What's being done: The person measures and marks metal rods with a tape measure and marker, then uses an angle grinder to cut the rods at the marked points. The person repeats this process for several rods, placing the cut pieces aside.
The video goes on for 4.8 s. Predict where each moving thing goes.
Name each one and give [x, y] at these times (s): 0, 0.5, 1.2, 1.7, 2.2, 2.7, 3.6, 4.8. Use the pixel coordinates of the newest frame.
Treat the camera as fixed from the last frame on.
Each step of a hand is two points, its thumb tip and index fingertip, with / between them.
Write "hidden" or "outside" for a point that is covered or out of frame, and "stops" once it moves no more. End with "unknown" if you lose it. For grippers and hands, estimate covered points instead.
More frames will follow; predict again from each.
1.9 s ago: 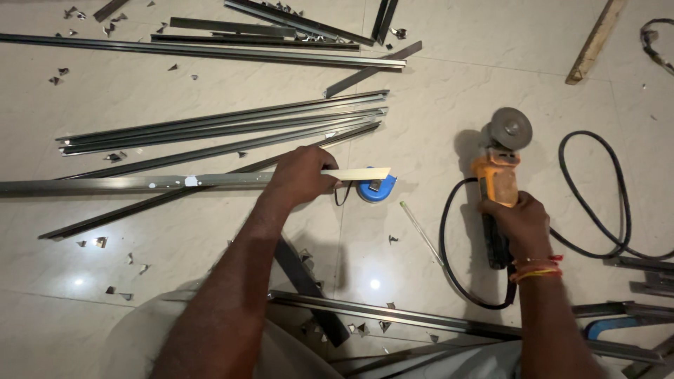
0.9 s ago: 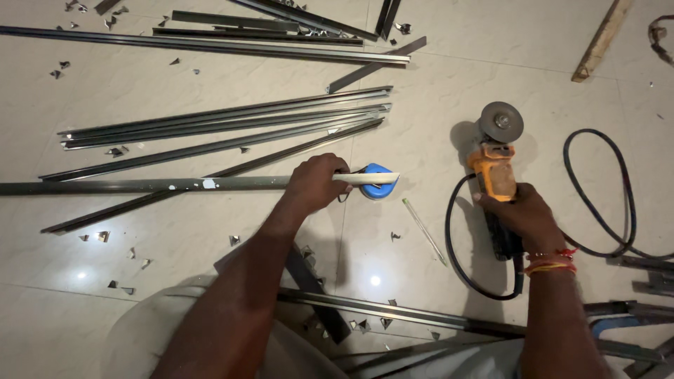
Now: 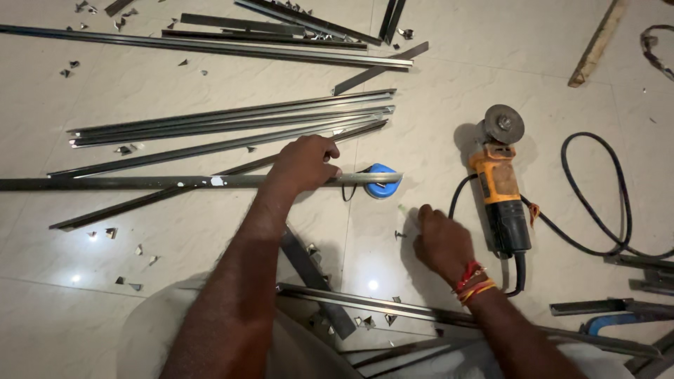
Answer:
shorter mitred metal channel rod: [234, 172] [234, 172] [252, 164] [263, 146] [311, 145] [312, 144] [215, 170] [233, 165]
clear pen with green end: [413, 222] [427, 207] [433, 202] [443, 195] [497, 169] [519, 166] [439, 186] [449, 180]
left hand: [339, 174]/[334, 156] [314, 148]/[309, 147] [317, 154]/[314, 145] [303, 150]/[320, 132] [337, 154]/[359, 140] [355, 160]/[377, 148] [323, 185]/[333, 171] [326, 176]/[332, 161]
right hand: [422, 239]/[427, 222] [425, 215]/[427, 204] [424, 202]/[431, 204] [432, 196]/[436, 201] [490, 150]/[474, 154] [499, 149]/[487, 160] [418, 178]/[421, 194] [426, 177]/[420, 178]

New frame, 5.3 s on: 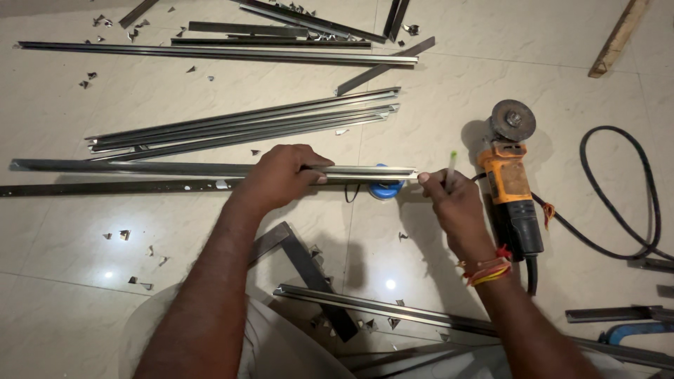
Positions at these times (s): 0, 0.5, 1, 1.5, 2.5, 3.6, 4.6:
long grey metal rod with white spots: [220, 184] [219, 186] [220, 184] [218, 184] [190, 189] [242, 183] [239, 184]
shorter mitred metal channel rod: [216, 169] [217, 174] [225, 176] [222, 175] [222, 184] [242, 177] [240, 179]
clear pen with green end: [450, 179] [427, 178] [427, 169] [410, 180] [405, 181] [427, 170] [426, 168]
left hand: [323, 180]/[331, 167] [315, 178]/[322, 168] [318, 181]/[321, 174] [316, 185]/[319, 175] [335, 189]/[335, 161] [364, 185]/[364, 174] [362, 187]/[364, 173]
right hand: [423, 178]/[426, 192] [407, 178]/[404, 184] [407, 171]/[406, 183] [396, 183]/[393, 170] [396, 183]/[388, 169] [405, 171]/[404, 171] [404, 171]/[405, 178]

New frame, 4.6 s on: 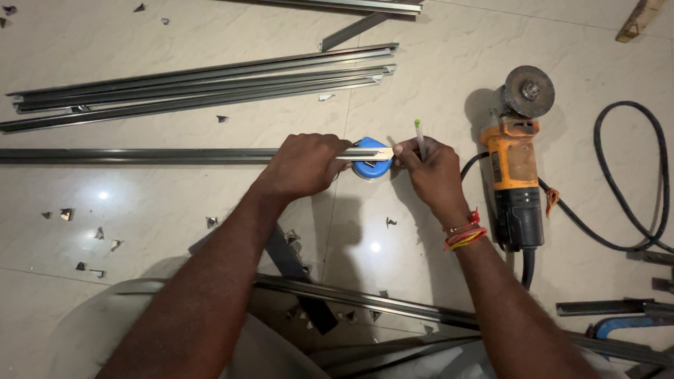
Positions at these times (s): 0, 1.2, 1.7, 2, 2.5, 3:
clear pen with green end: [422, 145] [457, 145] [435, 155] stops
right hand: [397, 148]/[398, 156] [445, 123]/[419, 138] [404, 152]/[405, 146] [403, 152]/[403, 145] [401, 153]/[402, 149] [404, 164]/[407, 158]

